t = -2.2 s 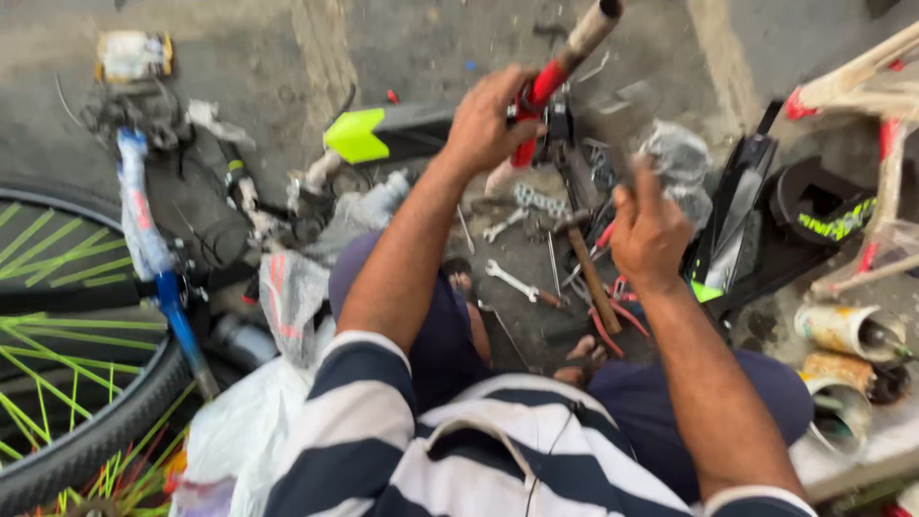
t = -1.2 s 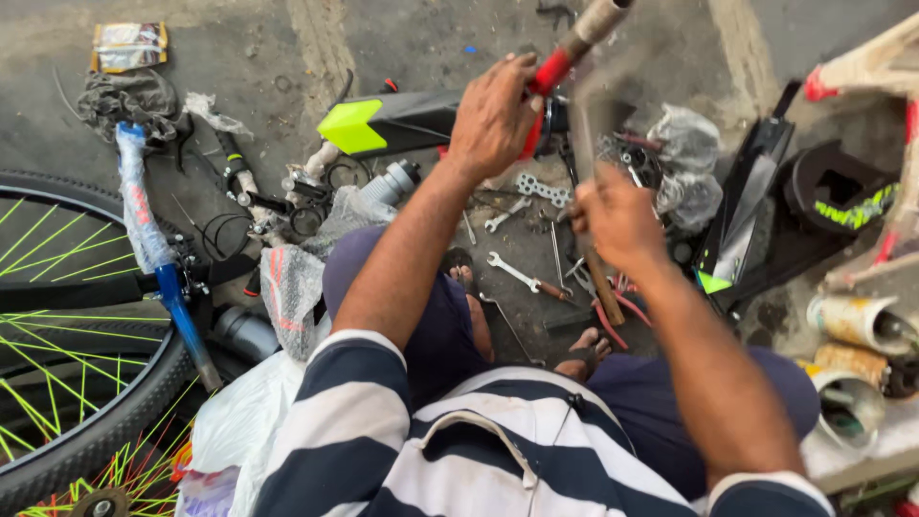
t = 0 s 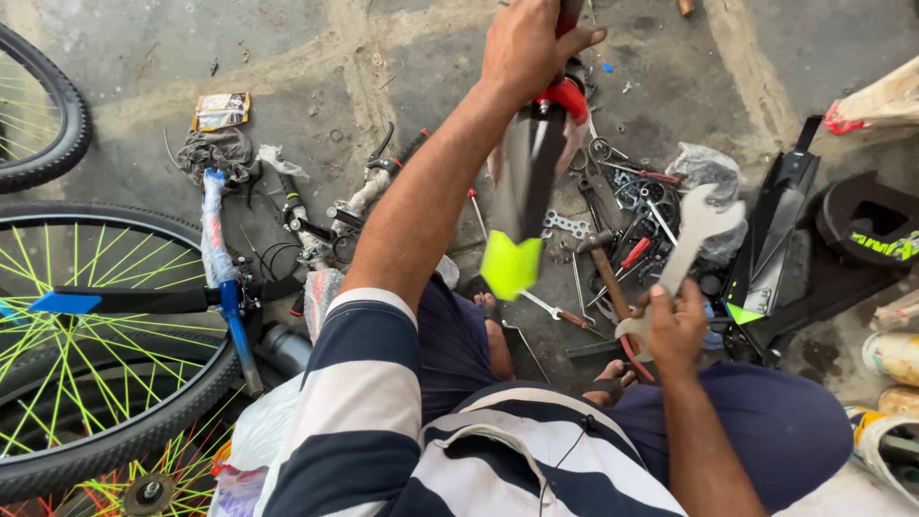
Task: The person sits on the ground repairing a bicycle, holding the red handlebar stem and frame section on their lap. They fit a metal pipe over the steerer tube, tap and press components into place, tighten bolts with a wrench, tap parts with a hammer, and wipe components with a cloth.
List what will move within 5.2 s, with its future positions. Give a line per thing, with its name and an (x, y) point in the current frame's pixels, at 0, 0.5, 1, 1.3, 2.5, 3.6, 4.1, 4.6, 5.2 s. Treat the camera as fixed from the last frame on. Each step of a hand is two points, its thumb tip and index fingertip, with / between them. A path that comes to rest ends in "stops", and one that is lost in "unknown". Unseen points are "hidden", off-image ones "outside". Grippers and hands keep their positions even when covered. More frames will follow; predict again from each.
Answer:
red bicycle fork with black and neon mudguard: (553, 103) (543, 125) (522, 163) (522, 166) (527, 165) (530, 128) (547, 126) (544, 127) (552, 135)
large silver open-ended wrench: (678, 266) (738, 274) (611, 246) (748, 196) (628, 239) (625, 271) (733, 150) (595, 167) (643, 192)
left hand: (597, 38)/(556, 23) (584, 53)/(536, 63) (518, 158)/(503, 139) (515, 167)/(507, 141) (524, 154)/(517, 117) (540, 122)/(526, 95) (557, 128)/(544, 101) (553, 131)/(540, 104) (565, 138)/(560, 101)
right hand: (656, 288)/(656, 288) (707, 289)/(709, 286) (609, 279)/(621, 248) (621, 224)/(647, 182) (613, 268)/(628, 245) (611, 297)/(617, 266) (666, 185)/(714, 157) (602, 198)/(613, 153) (626, 224)/(656, 182)

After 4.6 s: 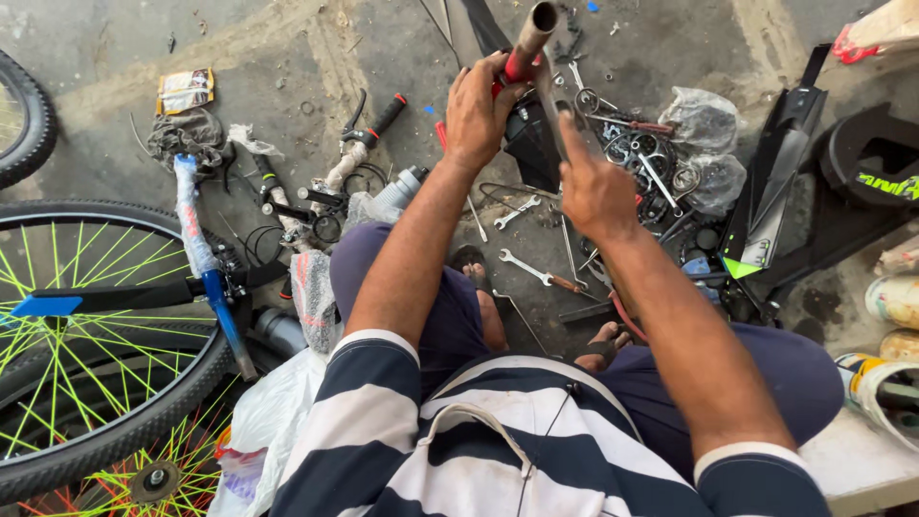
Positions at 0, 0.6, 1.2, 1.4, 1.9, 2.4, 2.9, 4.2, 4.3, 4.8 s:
red bicycle fork with black and neon mudguard: (511, 83) (518, 91) (515, 86) (504, 77) (481, 76) (485, 73) (485, 73) (589, 120) (596, 126) (587, 141)
large silver open-ended wrench: (557, 126) (610, 158) (585, 138) (642, 106) (523, 106) (526, 99) (485, 116) (574, 358) stops
left hand: (521, 86)/(504, 57) (532, 94)/(523, 53) (511, 93)/(502, 54) (505, 82)/(495, 44) (480, 79)/(467, 44) (489, 94)/(473, 36) (492, 96)/(473, 32) outside outside outside
right hand: (574, 158)/(581, 107) (601, 184)/(630, 135) (590, 173)/(621, 117) (607, 134)/(650, 88) (543, 136)/(554, 76) (574, 125)/(591, 71) (560, 133)/(554, 85) (582, 222)/(576, 228) (578, 222)/(572, 231) (589, 223)/(577, 232)

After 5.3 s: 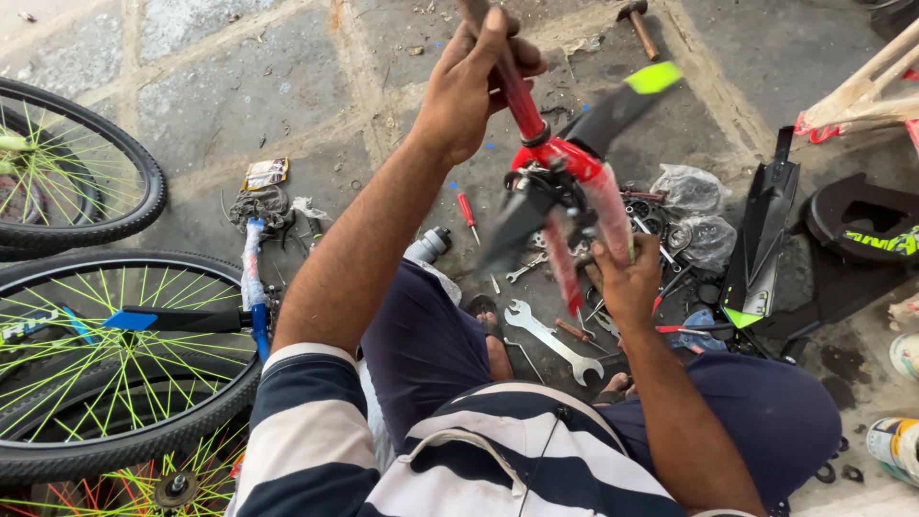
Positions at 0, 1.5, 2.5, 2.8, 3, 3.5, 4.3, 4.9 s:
red bicycle fork with black and neon mudguard: (553, 165) (506, 139) (514, 151) (513, 151) (512, 156) (509, 157) (514, 157) (557, 185)
large silver open-ended wrench: (554, 343) (539, 321) (535, 130) (579, 130) (584, 120) (549, 172) (598, 337) (565, 319)
left hand: (489, 19)/(514, 31) (509, 130)/(496, 108) (518, 149)/(496, 137) (518, 151)/(496, 142) (517, 154)/(495, 145) (514, 154)/(495, 145) (528, 118)/(505, 79) (449, 66)/(460, 71)
right hand: (598, 247)/(619, 244) (544, 338)/(547, 328) (575, 151)/(579, 107) (584, 159)/(587, 119) (579, 165)/(584, 130) (571, 201)/(572, 166) (575, 306)/(580, 296) (595, 246)/(621, 208)

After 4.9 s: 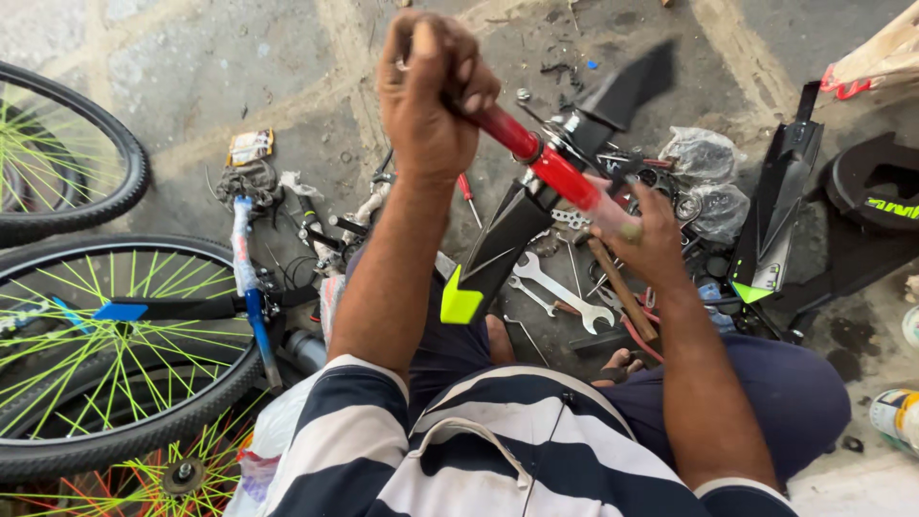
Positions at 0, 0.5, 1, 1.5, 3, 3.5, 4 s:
red bicycle fork with black and neon mudguard: (557, 169) (546, 167) (536, 179) (579, 199) (537, 156) (530, 176) (523, 195)
left hand: (428, 42)/(442, 46) (268, 67)/(316, 80) (285, 106)/(314, 109) (525, 196)/(538, 143) (533, 63)/(514, 61) unknown
right hand: (598, 228)/(628, 187) (654, 227)/(667, 217) (660, 229)/(670, 220) (645, 238)/(654, 236) (743, 417)/(747, 418) (832, 323)/(828, 315) (591, 163)/(592, 154)

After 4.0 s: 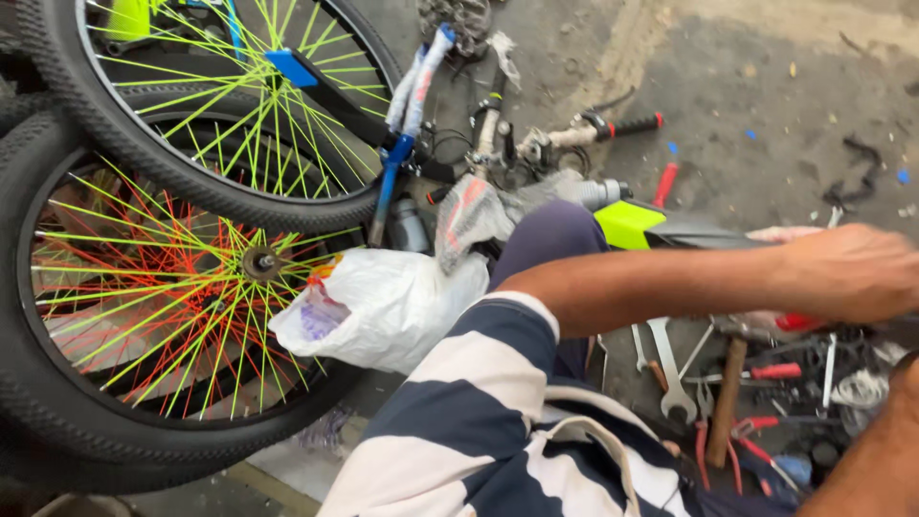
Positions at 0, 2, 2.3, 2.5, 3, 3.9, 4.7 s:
red bicycle fork with black and neon mudguard: (790, 299) hidden (796, 333) (790, 341) (811, 289) (808, 286) (799, 279)
dirty grey cloth rag: (457, 23) (751, 152) (799, 242) outside outside (784, 306) (773, 293)
right hand: (876, 319)/(880, 307) (782, 264)/(801, 248) (862, 285)/(888, 263) (870, 276)/(899, 251) outside (816, 302)/(830, 283) (802, 301)/(804, 289)

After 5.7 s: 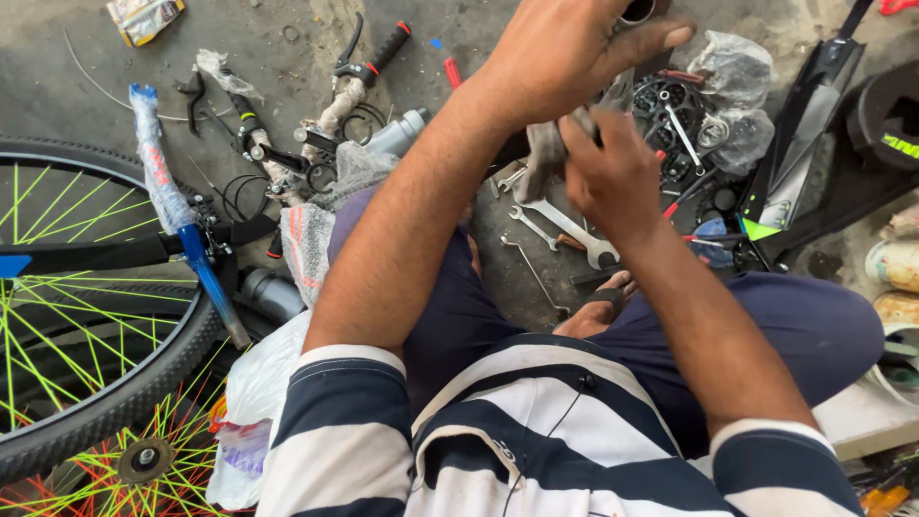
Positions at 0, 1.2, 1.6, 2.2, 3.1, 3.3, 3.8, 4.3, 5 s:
red bicycle fork with black and neon mudguard: hidden hidden (569, 105) (563, 101) (535, 98) (527, 87) (484, 66) (377, 3) (315, 77)
dirty grey cloth rag: (563, 141) (586, 94) (629, 97) (601, 144) (570, 129) (562, 134) (777, 138) (729, 151) (683, 165)
right hand: (575, 155)/(560, 129) (566, 126)/(570, 114) (668, 99)/(667, 80) (655, 193)/(647, 171) (587, 59)/(580, 38) (578, 123)/(566, 106) outside (830, 130)/(853, 95) (762, 130)/(783, 97)

